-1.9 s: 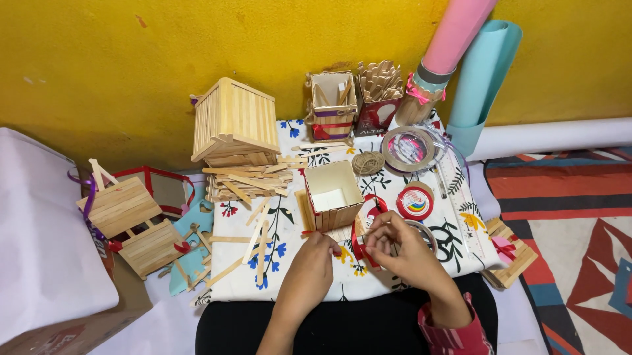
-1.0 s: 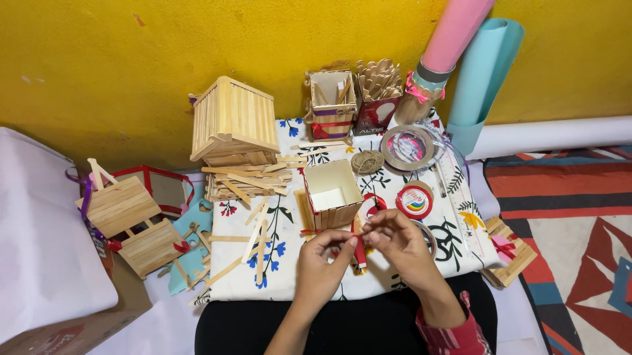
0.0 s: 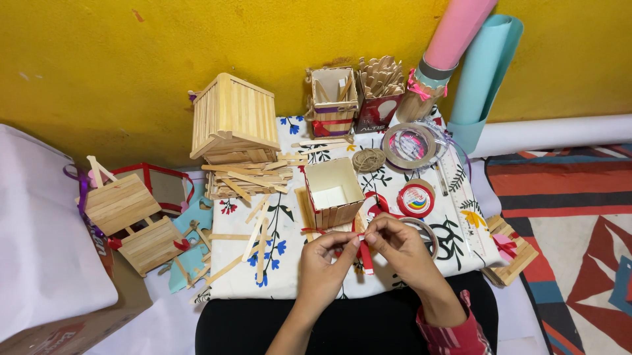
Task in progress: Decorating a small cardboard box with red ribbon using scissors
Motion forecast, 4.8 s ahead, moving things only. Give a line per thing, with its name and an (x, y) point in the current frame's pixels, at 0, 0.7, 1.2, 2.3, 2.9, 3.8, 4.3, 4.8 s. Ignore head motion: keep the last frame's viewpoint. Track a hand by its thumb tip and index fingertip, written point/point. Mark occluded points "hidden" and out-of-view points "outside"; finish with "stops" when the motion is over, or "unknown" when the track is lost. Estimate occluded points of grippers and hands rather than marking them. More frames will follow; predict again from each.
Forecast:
right hand: (368, 238)/(366, 237) (369, 237)/(366, 235) (368, 237)/(366, 237) (366, 238)/(364, 235) (363, 244)/(373, 230) (366, 244)/(382, 222) (369, 243)/(386, 224) (363, 242)/(358, 235)

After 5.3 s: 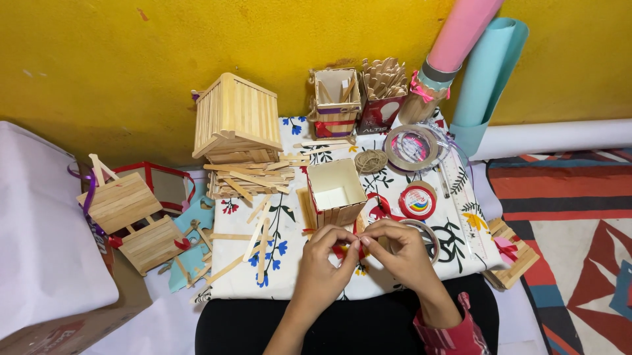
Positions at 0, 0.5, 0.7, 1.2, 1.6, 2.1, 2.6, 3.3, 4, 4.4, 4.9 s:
red ribbon strip: (344, 251) (345, 254) (345, 254) (345, 255) (347, 256) (347, 256) (346, 257) (348, 257) (369, 257) (359, 245) (363, 250)

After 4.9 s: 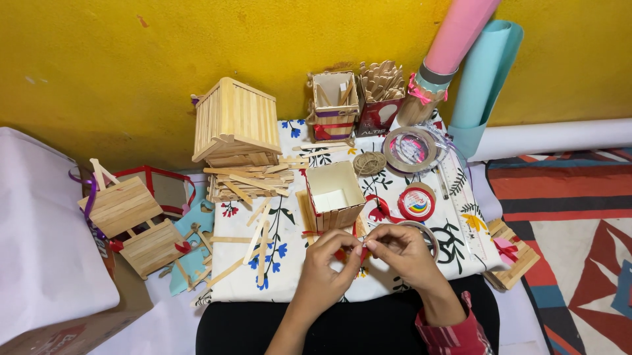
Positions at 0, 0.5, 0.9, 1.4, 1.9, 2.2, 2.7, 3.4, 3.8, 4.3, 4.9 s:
red ribbon strip: (361, 252) (346, 251) (345, 256) (345, 256) (347, 250) (356, 251) (358, 245) (359, 239) (351, 241) stops
left hand: (359, 251)/(362, 250) (360, 250)/(358, 250) (357, 251)/(355, 247) (357, 255)/(354, 250) (358, 251)/(357, 247) (355, 245)/(355, 241) (352, 240)/(352, 236) (359, 246)/(358, 241) (361, 249)/(362, 242) (363, 249)/(363, 245) (359, 246)/(355, 244)
right hand: (370, 246)/(365, 245) (367, 249)/(366, 243) (366, 247)/(360, 244) (363, 249)/(360, 248) (371, 242)/(368, 239) (390, 229)/(388, 225) (367, 250)/(364, 249) (370, 246)/(370, 246) (370, 245)/(369, 245) (369, 249)/(363, 241) (368, 247)/(361, 244)

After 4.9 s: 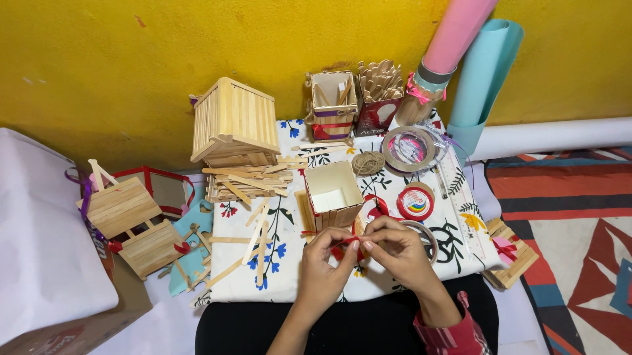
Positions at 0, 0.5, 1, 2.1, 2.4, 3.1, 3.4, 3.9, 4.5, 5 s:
red ribbon strip: (350, 241) (344, 240) (354, 254) (345, 232) (343, 225) (349, 219) (343, 215) stops
left hand: (357, 246)/(353, 244) (357, 248)/(356, 242) (357, 251)/(357, 243) (327, 241)/(324, 221) (321, 230)/(320, 225) (334, 232)/(326, 231) (327, 224)/(320, 226) (324, 223)/(312, 220) (325, 225)/(302, 213) (324, 224)/(299, 210)
right hand: (366, 247)/(359, 244) (372, 240)/(368, 238) (390, 216)/(397, 209) (375, 228)/(374, 227) (366, 222)/(367, 216) (365, 220)/(367, 215) (363, 218)/(364, 212) (361, 218)/(388, 203) stops

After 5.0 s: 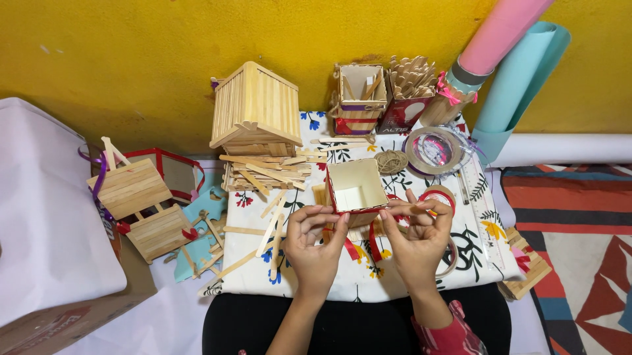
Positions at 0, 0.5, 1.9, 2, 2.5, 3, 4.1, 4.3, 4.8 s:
red ribbon strip: (373, 243) (373, 243) (373, 243) (373, 243) (373, 243) (373, 243) (347, 245) (358, 263) (392, 270)
left hand: (345, 221)/(321, 206) (345, 219)/(324, 198) (357, 214)/(351, 209) (357, 212)/(350, 210) (357, 214)/(350, 213) (362, 212)/(354, 211) (322, 237)/(321, 238) (334, 269)/(333, 270) (378, 248)/(378, 242)
right hand: (384, 218)/(417, 205) (383, 215)/(417, 205) (380, 210)/(417, 205) (379, 210)/(417, 206) (389, 205)/(419, 201) (376, 208)/(370, 211) (358, 258)/(361, 257) (356, 277)/(361, 252) (383, 256)/(381, 250)

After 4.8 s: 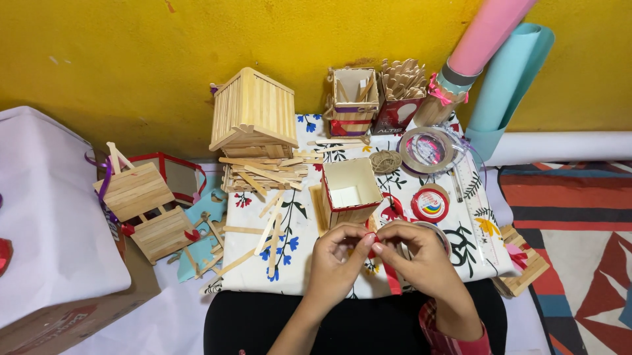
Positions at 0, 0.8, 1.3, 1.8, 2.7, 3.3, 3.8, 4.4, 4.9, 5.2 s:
red ribbon strip: (386, 264) (372, 264) (371, 246) (370, 245) (371, 247) (372, 245) (373, 244) (374, 270) (373, 271) (400, 224)
left hand: (371, 243)/(371, 237) (374, 248)/(375, 242) (368, 242)/(365, 238) (366, 240)/(365, 231) (368, 242)/(368, 228) (374, 241)/(368, 228) (373, 242)/(367, 226) (381, 256)/(367, 247) (385, 248)/(376, 241) (371, 246)/(363, 234)
right hand: (377, 251)/(375, 245) (382, 242)/(380, 227) (377, 243)/(371, 235) (376, 241)/(370, 238) (381, 242)/(381, 242) (384, 244)/(380, 229) (382, 241)/(390, 227) (397, 257)/(381, 236) (381, 260)/(377, 248) (444, 209)/(440, 205)

